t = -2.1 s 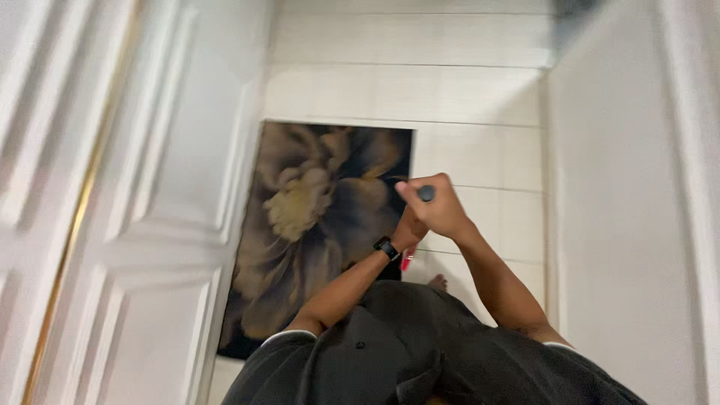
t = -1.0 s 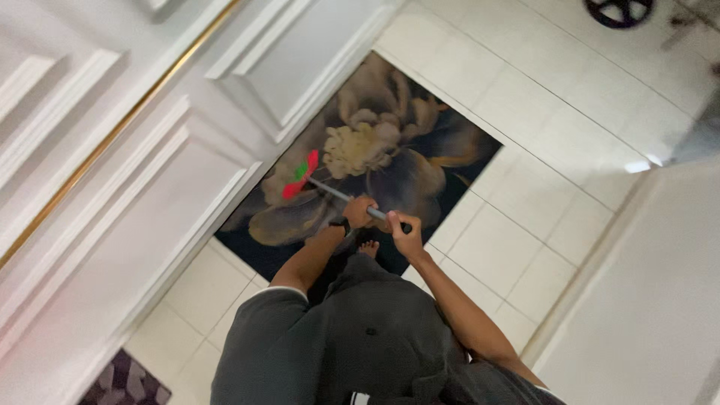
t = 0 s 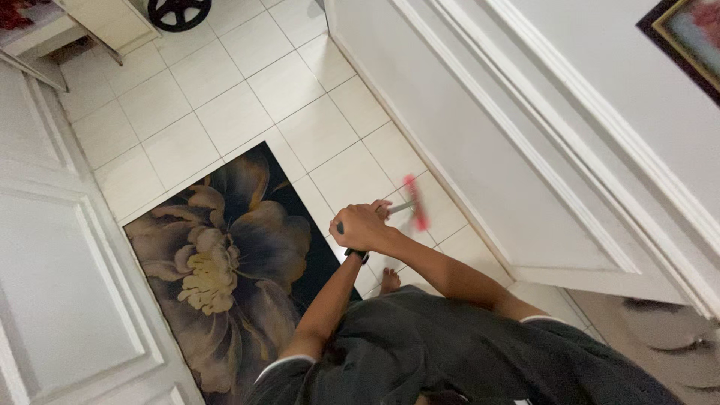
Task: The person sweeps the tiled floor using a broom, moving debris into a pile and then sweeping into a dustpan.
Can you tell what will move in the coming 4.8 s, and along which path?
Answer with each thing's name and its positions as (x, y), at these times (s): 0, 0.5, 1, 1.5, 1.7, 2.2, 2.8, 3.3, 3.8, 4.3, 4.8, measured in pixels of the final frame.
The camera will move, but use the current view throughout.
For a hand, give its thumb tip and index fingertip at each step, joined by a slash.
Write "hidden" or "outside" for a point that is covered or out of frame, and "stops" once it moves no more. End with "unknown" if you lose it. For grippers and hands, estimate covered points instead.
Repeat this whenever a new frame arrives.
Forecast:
red and green broom with gray handle: (399, 207) (338, 257) (186, 351) (216, 346) (266, 321) (416, 250) (378, 296) outside outside (352, 386) (471, 340)
left hand: (387, 206)/(388, 200) (344, 219)/(337, 209) (240, 300)/(237, 294) (265, 303)/(262, 308) (307, 277)/(304, 283) (411, 246)/(411, 244) (386, 281)/(382, 279) (267, 370)/(267, 370) (300, 379)/(299, 380) (395, 334)/(392, 338) (453, 333)/(458, 327)
right hand: (335, 229)/(346, 235) (288, 235)/(310, 240) (217, 310)/(240, 303) (245, 313)/(264, 313) (275, 293)/(300, 298) (376, 291)/(386, 299) (354, 339)/(381, 343) (257, 401)/(268, 397) (294, 399)/(307, 399) (399, 370)/(420, 378) (424, 395)/(433, 394)

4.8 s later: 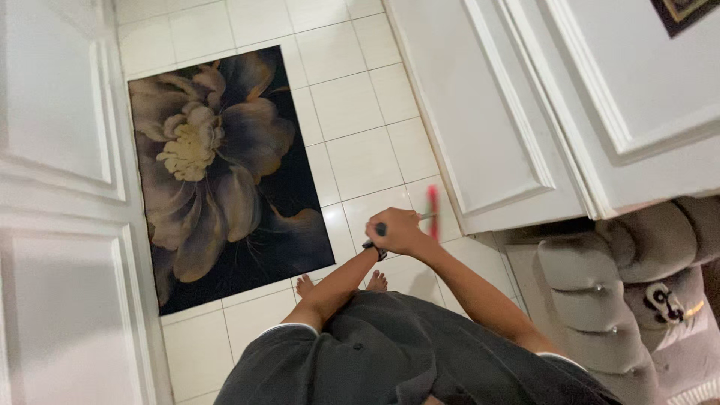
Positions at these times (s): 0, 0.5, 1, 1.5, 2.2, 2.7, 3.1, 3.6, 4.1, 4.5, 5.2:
red and green broom with gray handle: (425, 216) (380, 226) (219, 288) (182, 305) (381, 256) (443, 261) (349, 244) (194, 329) (186, 339) (296, 287) (441, 311)
left hand: (412, 222)/(418, 220) (403, 221)/(397, 224) (277, 263)/(278, 261) (234, 282)/(232, 287) (374, 267)/(379, 265) (423, 262)/(422, 267) (366, 236)/(360, 241) (258, 299)/(259, 299) (244, 308)/(247, 316) (306, 279)/(321, 280) (418, 307)/(418, 306)
right hand: (369, 231)/(377, 237) (355, 222)/(375, 235) (258, 258)/(269, 269) (222, 300)/(236, 301) (323, 285)/(326, 290) (367, 277)/(378, 285) (343, 231)/(360, 250) (266, 300)/(268, 307) (233, 336)/(245, 340) (262, 330)/(276, 339) (347, 327)/(365, 335)

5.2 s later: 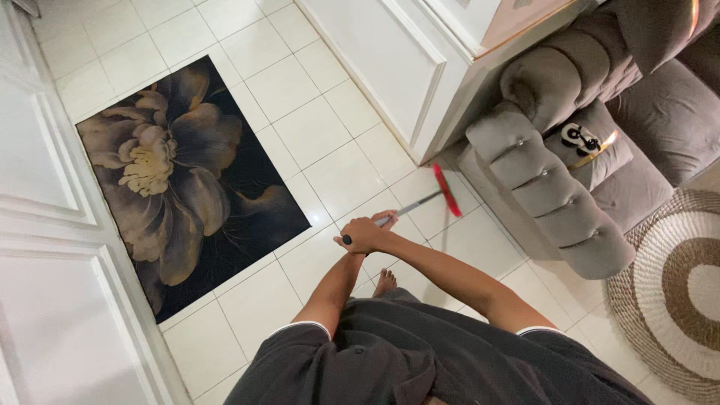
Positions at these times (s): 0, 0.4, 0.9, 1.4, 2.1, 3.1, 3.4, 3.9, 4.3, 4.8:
red and green broom with gray handle: (414, 205) (397, 231) (250, 339) outside (348, 268) (430, 332) outside outside outside (451, 391)
left hand: (396, 213)/(396, 214) (386, 230)/(384, 230) (292, 286)/(289, 295) (249, 364)/(248, 363) (369, 269)/(371, 264) (419, 319)/(407, 304) (356, 373)/(352, 371) outside outside (464, 333)/(466, 335)
right hand: (335, 242)/(354, 246) (324, 275)/(350, 275) (255, 298)/(277, 304) (243, 376)/(259, 376) (329, 315)/(344, 317) (345, 391)/(377, 393) outside outside outside (494, 390)/outside

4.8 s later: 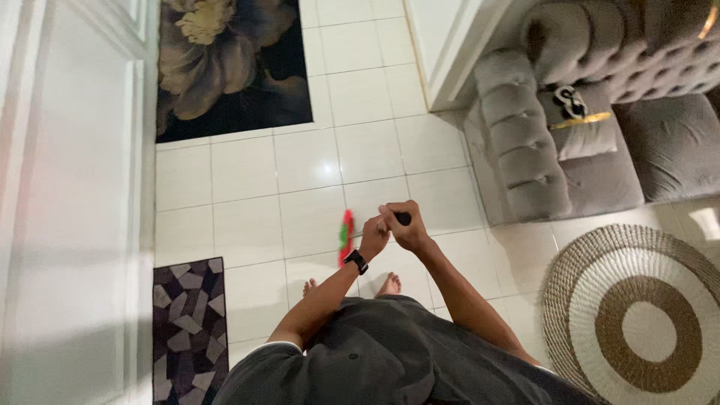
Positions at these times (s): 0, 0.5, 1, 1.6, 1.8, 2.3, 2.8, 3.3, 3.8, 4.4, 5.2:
red and green broom with gray handle: (356, 234) (412, 241) (427, 260) (213, 321) (170, 330) (207, 344) (348, 349) (446, 334) (485, 339) outside outside
left hand: (389, 222)/(390, 225) (408, 241)/(408, 235) (367, 300)/(357, 272) (268, 291)/(259, 285) (227, 305)/(225, 295) (269, 324)/(269, 318) (384, 321)/(388, 318) (438, 341)/(434, 329) (405, 372)/(396, 335) (293, 378)/(295, 380) (246, 403)/(246, 392)
right hand: (383, 208)/(391, 228) (349, 253)/(362, 262) (342, 268)/(356, 273) (211, 289)/(231, 311) (239, 292)/(246, 313) (271, 333)/(282, 342) (384, 343)/(404, 359) (395, 370)/(403, 380) (396, 331)/(402, 336) outside outside

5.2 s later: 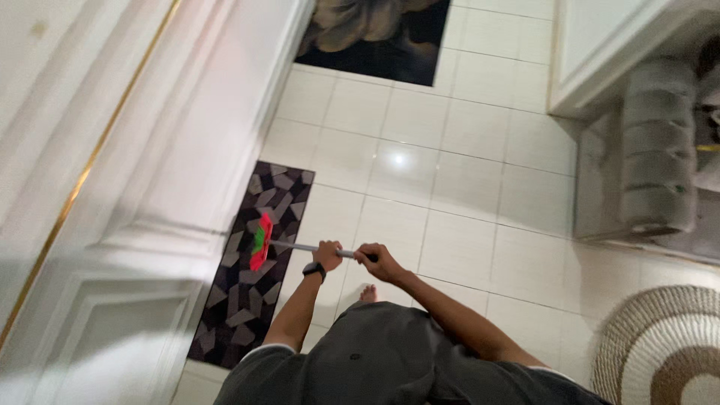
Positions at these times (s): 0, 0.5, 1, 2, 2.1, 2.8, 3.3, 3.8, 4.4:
red and green broom with gray handle: (295, 245) (425, 260) (522, 282) (448, 315) (403, 315) (265, 305) (376, 343) (511, 391) outside
left hand: (342, 255)/(344, 248) (464, 264)/(468, 262) (544, 292)/(537, 289) (431, 308)/(431, 299) (409, 306)/(407, 298) (331, 311)/(322, 293) (430, 327)/(432, 323) (529, 378)/(523, 373) outside/(476, 379)
right hand: (357, 256)/(360, 263) (492, 255)/(501, 271) (580, 286)/(593, 303) (377, 302)/(393, 320) (357, 306)/(376, 327) (342, 318)/(342, 327) (447, 339)/(457, 358) outside (469, 390)/(478, 404)

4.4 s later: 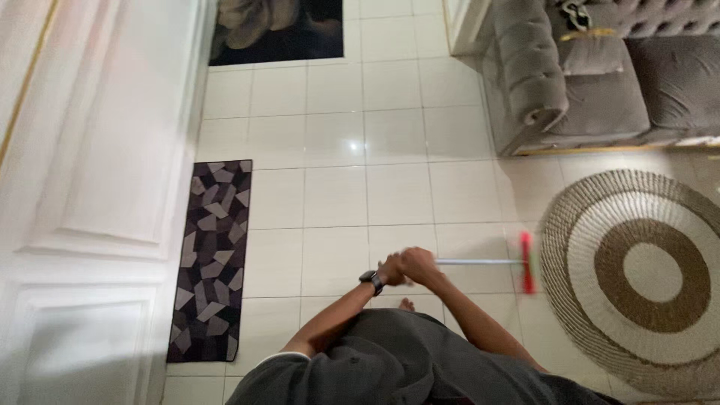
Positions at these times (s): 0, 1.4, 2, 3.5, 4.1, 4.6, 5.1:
red and green broom with gray handle: (478, 262) (213, 308) (371, 304) (326, 362) (176, 397) (233, 404) outside
left hand: (415, 283)/(409, 255) (285, 294)/(282, 287) (414, 293)/(410, 294) (372, 329)/(368, 323) (236, 375)/(231, 362) (292, 375)/(292, 373) outside/(430, 399)
right hand: (398, 258)/(407, 267) (285, 289)/(288, 300) (396, 294)/(411, 314) (371, 346)/(385, 371) (248, 391)/(254, 398) (274, 401)/outside outside

